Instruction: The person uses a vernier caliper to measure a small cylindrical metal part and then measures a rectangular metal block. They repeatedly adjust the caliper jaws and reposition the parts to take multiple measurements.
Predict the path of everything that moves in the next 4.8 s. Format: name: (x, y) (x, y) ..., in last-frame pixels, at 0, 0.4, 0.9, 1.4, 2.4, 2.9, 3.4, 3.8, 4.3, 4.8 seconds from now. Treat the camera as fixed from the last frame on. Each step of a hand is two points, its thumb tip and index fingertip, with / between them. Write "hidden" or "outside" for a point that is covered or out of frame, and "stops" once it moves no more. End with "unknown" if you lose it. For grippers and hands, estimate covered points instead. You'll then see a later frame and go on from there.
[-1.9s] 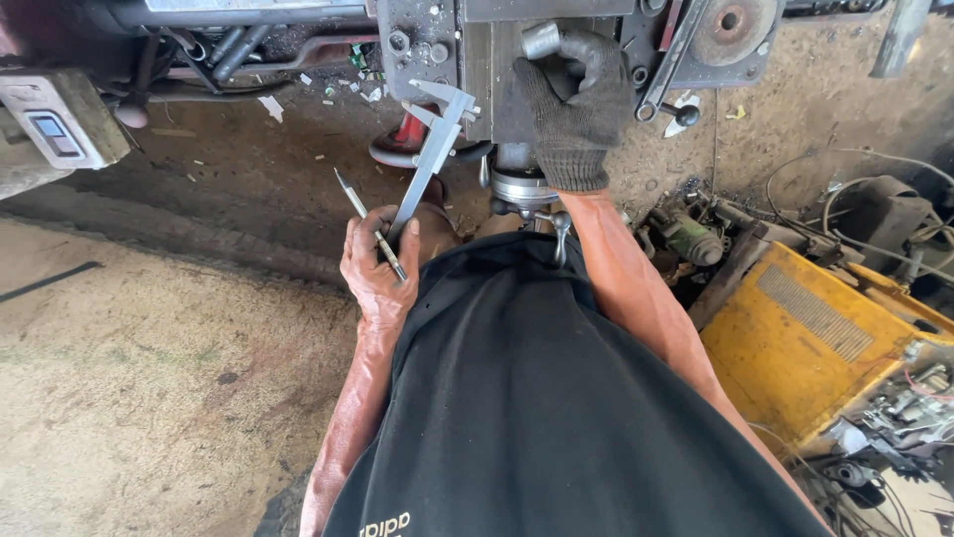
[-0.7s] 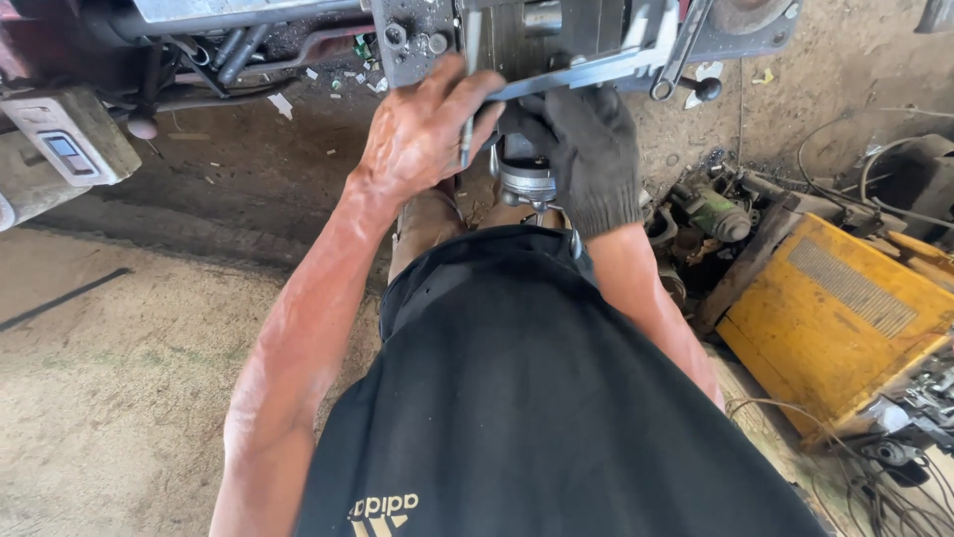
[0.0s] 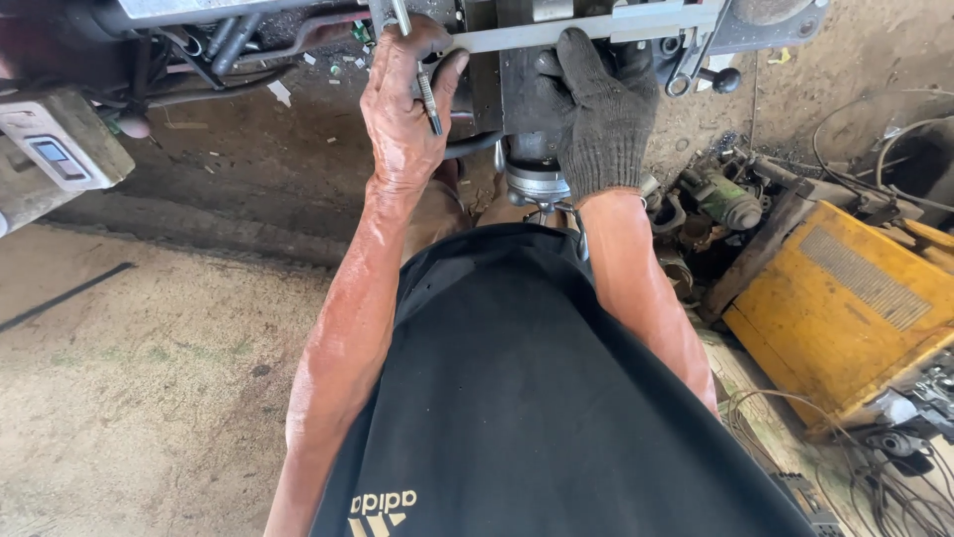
steel vernier caliper: (581, 28) (577, 23) (576, 21) (578, 18) (576, 14) (580, 16) (584, 16) (598, 17) stops
slim scriber pen: (417, 63) (413, 58) (416, 63) (416, 54) (410, 40) (329, 50) (485, 27) (506, 18) stops
left hand: (461, 53)/(447, 44) (458, 48)/(441, 35) (457, 49)/(446, 36) (460, 43)/(446, 30) (457, 41)/(443, 25) (331, 42)/outside (516, 15)/(524, 10) (534, 26)/(541, 2) (540, 22)/(545, 6) (541, 16)/(545, 7)
right hand: (565, 40)/(584, 30) (563, 29)/(568, 40) (560, 33)/(576, 32) (557, 27)/(577, 34) (552, 19)/(567, 33) (553, 21)/(574, 20) (560, 24)/(572, 23) (564, 19)/(575, 24) (567, 18)/(572, 17) (564, 19)/(576, 9)

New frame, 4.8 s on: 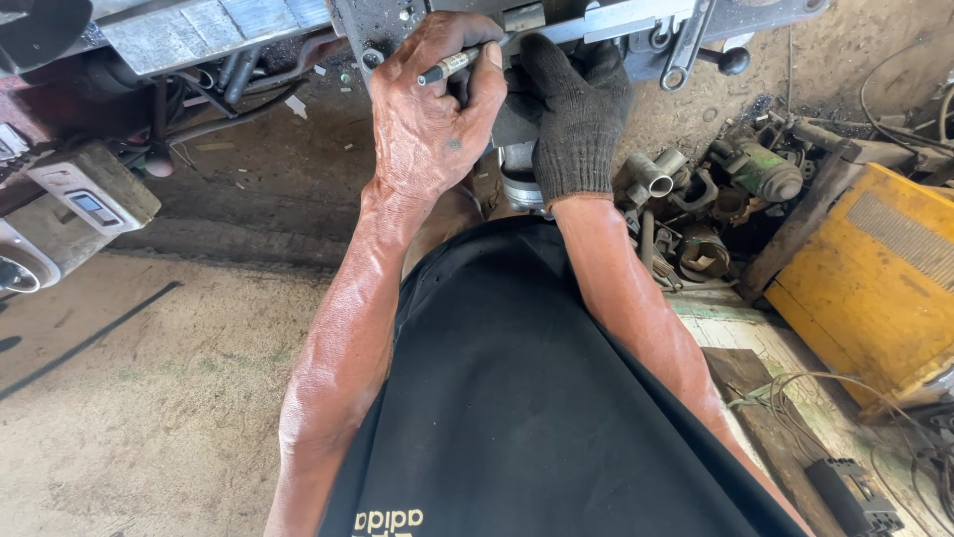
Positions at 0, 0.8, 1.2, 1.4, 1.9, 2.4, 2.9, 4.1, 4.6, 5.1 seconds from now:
steel vernier caliper: (563, 31) (565, 31) (567, 30) (568, 30) (572, 29) (570, 30) (573, 28) (569, 28) (570, 31) (581, 100)
slim scriber pen: (464, 58) (456, 57) (484, 79) (481, 85) (464, 78) (461, 83) (462, 79) (455, 80) (428, 103) (451, 101)
left hand: (490, 53)/(496, 42) (484, 42)/(489, 45) (509, 51)/(516, 51) (508, 56)/(514, 51) (485, 51)/(495, 49) (485, 50)/(495, 51) (490, 53)/(500, 59) (477, 50)/(484, 52) (454, 61)/(458, 42) (481, 121)/(474, 96)
right hand: (527, 40)/(541, 26) (531, 40)/(544, 34) (532, 36)/(540, 32) (529, 36)/(546, 32) (531, 38)/(548, 34) (532, 38)/(549, 37) (531, 37)/(551, 39) (528, 35)/(543, 38) (531, 39)/(546, 57) (536, 119)/(551, 110)

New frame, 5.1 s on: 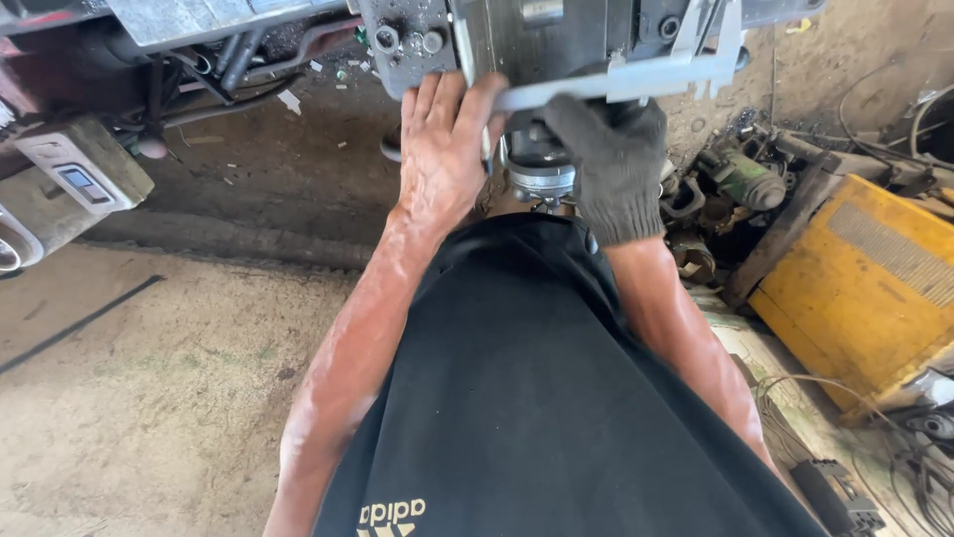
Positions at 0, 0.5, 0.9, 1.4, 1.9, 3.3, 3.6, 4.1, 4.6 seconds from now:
steel vernier caliper: (599, 87) (408, 211) (374, 230) (374, 230) (380, 230) (423, 210) (464, 172) (585, 55) (585, 36)
slim scriber pen: (471, 82) (322, 241) (310, 270) (311, 271) (316, 270) (352, 245) (366, 205) (451, 93) (441, 83)
small metal cylinder: (543, 10) (543, 28) (543, 30) (544, 32) (545, 35) (548, 31) stops
left hand: (500, 104)/(495, 78) (367, 243)/(350, 228) (350, 266)/(335, 261) (351, 266)/(335, 262) (353, 267)/(339, 257) (393, 244)/(378, 232) (420, 215)/(398, 194) (501, 86)/(472, 59) (476, 59)/(468, 55)
right hand: (554, 105)/(568, 98) (513, 38)/outside (528, 49)/(551, 78) (532, 55)/(556, 91) (531, 45)/(564, 50) (521, 41)/(567, 45) (567, 97)/(594, 73) (587, 60)/(587, 58) (563, 50)/(574, 40)

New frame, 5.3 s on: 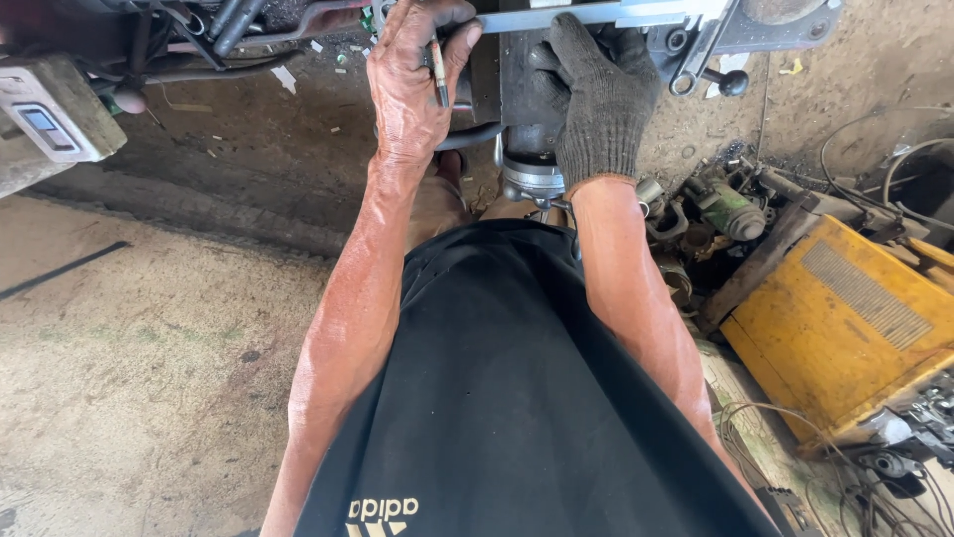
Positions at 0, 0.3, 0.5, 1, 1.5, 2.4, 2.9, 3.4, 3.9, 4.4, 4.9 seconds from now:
slim scriber pen: (435, 48) (434, 47) (434, 47) (327, 62) (314, 169) (329, 181) (493, 29) outside (527, 0) (518, 3) (538, 9)
left hand: (474, 27)/(466, 21) (473, 26)/(468, 19) (473, 26)/(468, 16) (339, 52)/(347, 21) (306, 135)/(339, 104) (339, 133)/(351, 104) (529, 26)/(522, 38) outside/(481, 76) outside/(492, 61) (538, 7)/(504, 26) (559, 5)/outside

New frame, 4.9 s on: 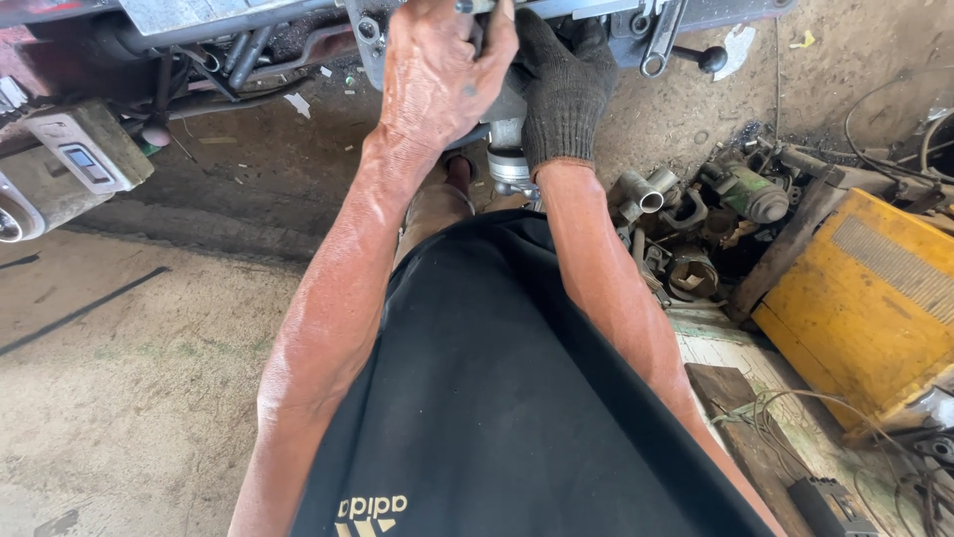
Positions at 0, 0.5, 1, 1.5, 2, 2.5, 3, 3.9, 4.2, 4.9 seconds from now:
steel vernier caliper: (553, 6) (554, 8) (550, 11) (555, 64) (420, 136) (328, 189) (319, 161) (504, 71) (529, 13) outside
slim scriber pen: (483, 4) (486, 15) (418, 34) (447, 81) (332, 181) (302, 256) (266, 216) (403, 102) (422, 48) (412, 25)
left hand: outside (505, 7)/(508, 7) (430, 20)/(437, 7) (486, 83)/(462, 54) (374, 187)/(352, 170) (334, 250)/(314, 244) (306, 215)/(286, 203) (444, 101)/(421, 79) (462, 44)/(437, 19) (453, 24)/(434, 1)
right hand: (520, 11)/(538, 23) (521, 14)/(531, 13) (516, 15)/(538, 28) (514, 72)/(519, 71) (509, 53)/outside (475, 26)/outside (464, 43)/(538, 27) (496, 86)/(518, 78) (537, 15)/(554, 13) outside

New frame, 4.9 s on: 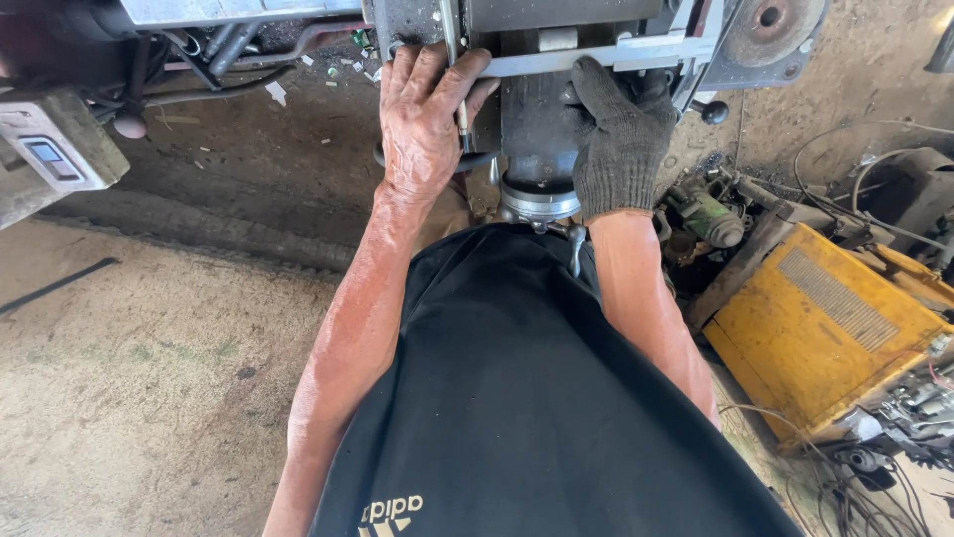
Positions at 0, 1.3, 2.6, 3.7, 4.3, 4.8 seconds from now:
steel vernier caliper: (584, 58) (585, 48) (578, 49) (623, 134) (639, 152) (630, 141)
slim scriber pen: (455, 72) (451, 47) (416, 56) (431, 94) (501, 61) (477, 69)
left hand: (494, 74)/(482, 54) (493, 68)/(485, 40) (464, 72)/(453, 45) (486, 98)/(484, 81) (567, 61)/(532, 78) (555, 76)/(518, 75)
right hand: (579, 65)/(603, 56) (576, 51)/(587, 52) (574, 52)/(600, 37) (605, 129)/(624, 114) (619, 164)/(632, 143) (612, 150)/(619, 133)

